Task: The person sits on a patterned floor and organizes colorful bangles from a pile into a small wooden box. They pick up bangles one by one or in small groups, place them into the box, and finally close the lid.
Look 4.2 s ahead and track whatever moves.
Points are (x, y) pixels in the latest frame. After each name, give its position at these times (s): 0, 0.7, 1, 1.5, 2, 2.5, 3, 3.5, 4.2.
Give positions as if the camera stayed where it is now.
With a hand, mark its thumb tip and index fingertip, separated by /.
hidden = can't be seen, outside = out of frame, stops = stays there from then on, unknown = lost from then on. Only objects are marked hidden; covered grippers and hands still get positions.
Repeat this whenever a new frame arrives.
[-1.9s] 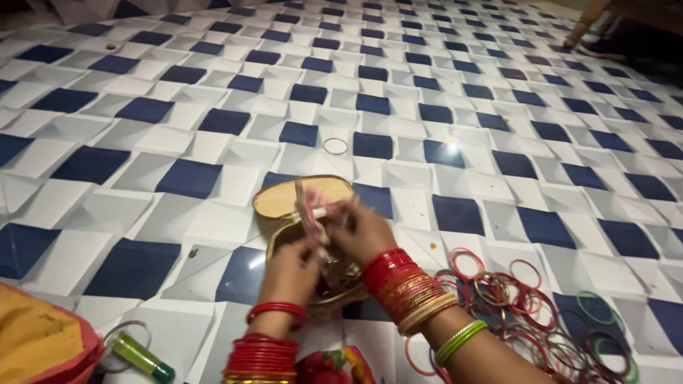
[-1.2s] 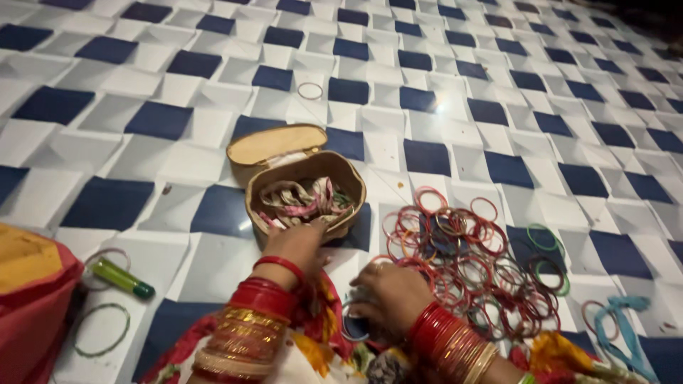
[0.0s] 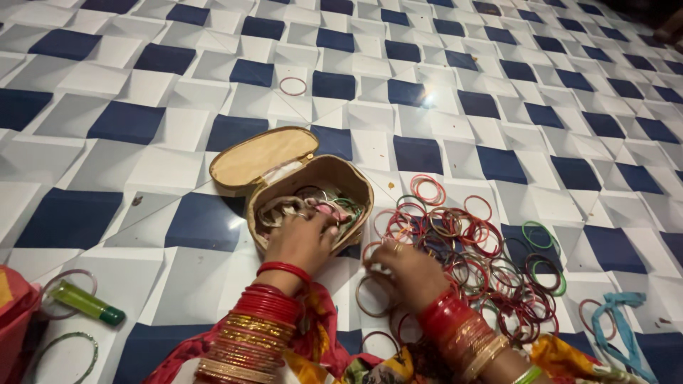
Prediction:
bangle bundle tied with pink and white cloth: (304, 212) (319, 210) (304, 211) (306, 214) (301, 212) (310, 213) (302, 214) (305, 212) (301, 217)
light red bangle: (378, 257) (378, 257) (380, 260) (379, 216) (337, 210) hidden hidden hidden hidden
thin red bangle: hidden hidden hidden hidden (385, 221) (351, 193) (334, 213) hidden hidden
red bangle: hidden hidden hidden hidden hidden hidden (400, 251) (349, 199) (331, 212)
left hand: (333, 232)/(326, 222) (307, 216)/(296, 188) (348, 232)/(336, 210) (335, 229)/(324, 208) (333, 227)/(329, 216) (314, 222)/(302, 192) (338, 233)/(327, 219) (318, 217)/(307, 192) (330, 236)/(323, 221)
right hand: (367, 273)/(368, 263) (350, 201)/(361, 196) (381, 250)/(388, 246) (382, 231)/(391, 231) (381, 235)/(389, 225) (351, 215)/(357, 210) (401, 250)/(407, 249) (351, 214)/(361, 212) (401, 259)/(411, 260)

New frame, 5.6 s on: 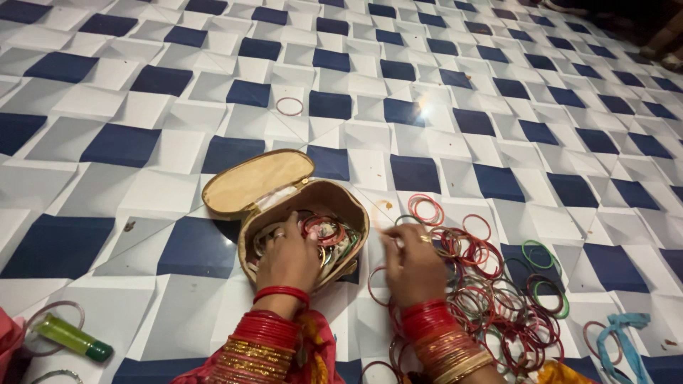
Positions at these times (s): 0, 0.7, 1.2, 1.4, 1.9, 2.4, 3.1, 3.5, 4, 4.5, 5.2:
bangle bundle tied with pink and white cloth: (304, 242) (320, 257) stops
orange bangle: (382, 219) (330, 230) (330, 230) (330, 230) (330, 230) (330, 230) (330, 230) hidden hidden hidden hidden
thin maroon bangle: (384, 286) (382, 295) (341, 210) (328, 226) hidden hidden hidden hidden hidden hidden hidden
dark green bangle: hidden hidden hidden hidden hidden hidden hidden hidden (367, 300) (403, 273) (402, 276)
left hand: (314, 234)/(292, 211) (302, 240)/(296, 223) (287, 222)/(281, 209) (294, 228)/(288, 213) (285, 239)/(279, 223) (298, 239)/(285, 218) (302, 238)/(291, 217) (301, 241)/(290, 219) (300, 238)/(291, 217) (296, 246)/(289, 219) (302, 245)/(294, 218)
right hand: (385, 237)/(388, 236) (392, 277)/(401, 278) (334, 230)/(340, 228) (350, 236)/(357, 233) (393, 285)/(401, 283) (351, 244)/(363, 247) (402, 248)/(408, 247) (340, 248)/(345, 244) (367, 278)/(378, 260) (400, 252)/(399, 245) (410, 268)/(417, 263)

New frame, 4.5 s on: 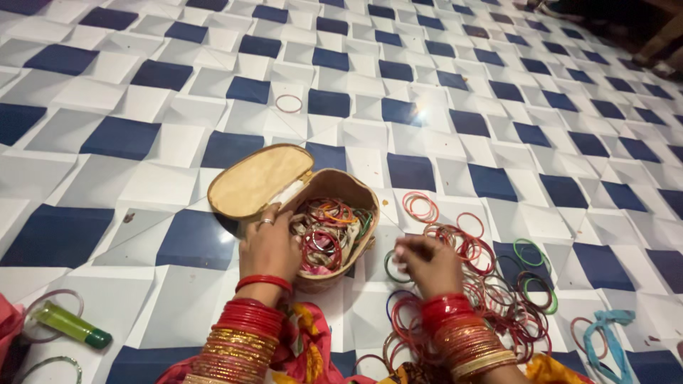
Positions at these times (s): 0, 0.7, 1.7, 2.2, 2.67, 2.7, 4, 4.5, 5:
coral pink bangles: (420, 207) (420, 207) (413, 211) (386, 228) hidden hidden hidden hidden hidden
thin reddish brown bangle: hidden hidden hidden (388, 254) hidden hidden (401, 259) (328, 231) hidden
left hand: (296, 240)/(289, 213) (302, 238)/(294, 212) (306, 240)/(296, 214) (308, 243)/(303, 215) (305, 241)/(300, 216) (305, 241)/(300, 216) (305, 244)/(297, 216) (306, 246)/(300, 215) (307, 246)/(303, 215)
right hand: (397, 247)/(396, 239) (407, 263)/(414, 258) (403, 229)/(415, 224) (398, 232)/(408, 235) (364, 238)/(366, 232) (376, 237)/(377, 231) (395, 275)/(403, 273) (327, 243)/(333, 236) (444, 268)/(447, 264)

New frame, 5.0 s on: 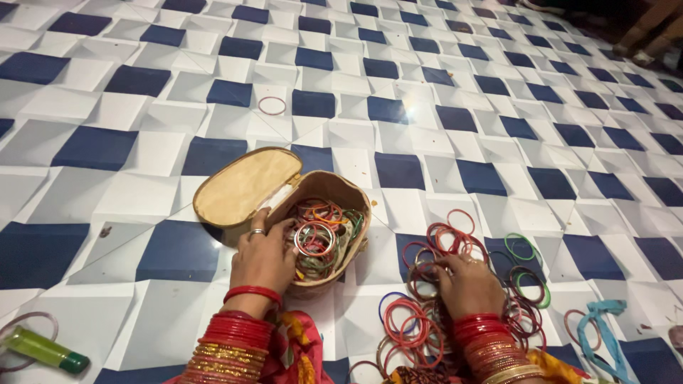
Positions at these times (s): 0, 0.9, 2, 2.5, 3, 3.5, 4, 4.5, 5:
pale gold bangle: hidden (391, 267) (331, 224) hidden hidden hidden hidden hidden hidden
bronze bangle: hidden hidden (407, 256) (335, 229) hidden hidden hidden hidden hidden
gold metal bangle: hidden hidden hidden hidden (399, 226) (324, 236) stops
thin dark bangle: hidden hidden hidden hidden hidden hidden (418, 218) (337, 225) hidden
right hand: (435, 268)/(438, 263) (382, 284)/(392, 283) (404, 258)/(406, 251) (362, 243)/(365, 233) (389, 249)/(395, 245) (423, 239)/(428, 232) (411, 236)/(417, 235) (403, 242)/(408, 238) (419, 255)/(422, 249)

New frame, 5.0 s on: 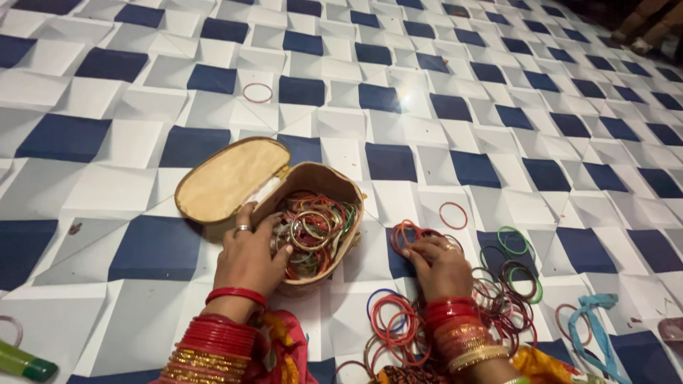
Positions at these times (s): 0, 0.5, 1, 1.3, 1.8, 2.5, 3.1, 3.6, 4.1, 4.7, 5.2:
orange-red bangle: (407, 238) (312, 222) (312, 231) hidden hidden hidden hidden hidden hidden hidden hidden
thick red bangle: hidden (430, 250) (421, 243) (373, 206) (318, 243) hidden hidden hidden hidden hidden hidden
crimson bangle: hidden (405, 242) (405, 242) (404, 241) (403, 239) (316, 238) (318, 244) hidden hidden hidden hidden
slim red bangle: hidden hidden hidden hidden hidden (402, 243) (405, 241) (362, 245) (314, 249) hidden hidden
broken red bangle: hidden hidden hidden hidden hidden (421, 256) (421, 256) (421, 256) (421, 256) (386, 210) (390, 212)
right hand: (409, 249)/(413, 242) (312, 246)/(324, 227) (412, 258)/(418, 258) (358, 234)/(363, 230) (389, 245)/(399, 240) (315, 241)/(326, 236) (397, 256)/(404, 254) (295, 227)/(294, 221) (431, 262)/(440, 256) (336, 229)/(341, 224) (438, 231)/(452, 220)

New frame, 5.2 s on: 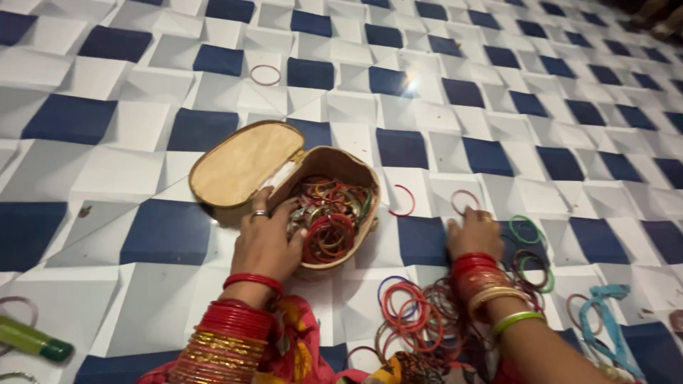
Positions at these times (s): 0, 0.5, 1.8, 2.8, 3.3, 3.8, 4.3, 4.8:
tan box with hinged lid: (291, 193) (294, 194) (302, 210) (306, 210) (314, 207) stops
thin coral red bangle: (464, 203) (424, 205) hidden hidden hidden hidden hidden hidden
bright red bangle: hidden hidden (397, 302) (390, 239) hidden hidden hidden hidden
bright red bangle: hidden hidden hidden (403, 307) (400, 308) (381, 217) (385, 210) hidden
bright red bangle: hidden hidden hidden hidden hidden (404, 315) (403, 314) (411, 231)
left hand: (304, 234)/(295, 201) (304, 235)/(297, 203) (336, 264)/(309, 216) (347, 276)/(310, 213) stops
right hand: (450, 220)/(464, 209) (412, 221)/(420, 220) (395, 215)/(401, 213) (406, 230)/(413, 231) (406, 297)/(414, 290) (398, 218)/(402, 218) (408, 293)/(413, 285) (424, 221)/(432, 218)

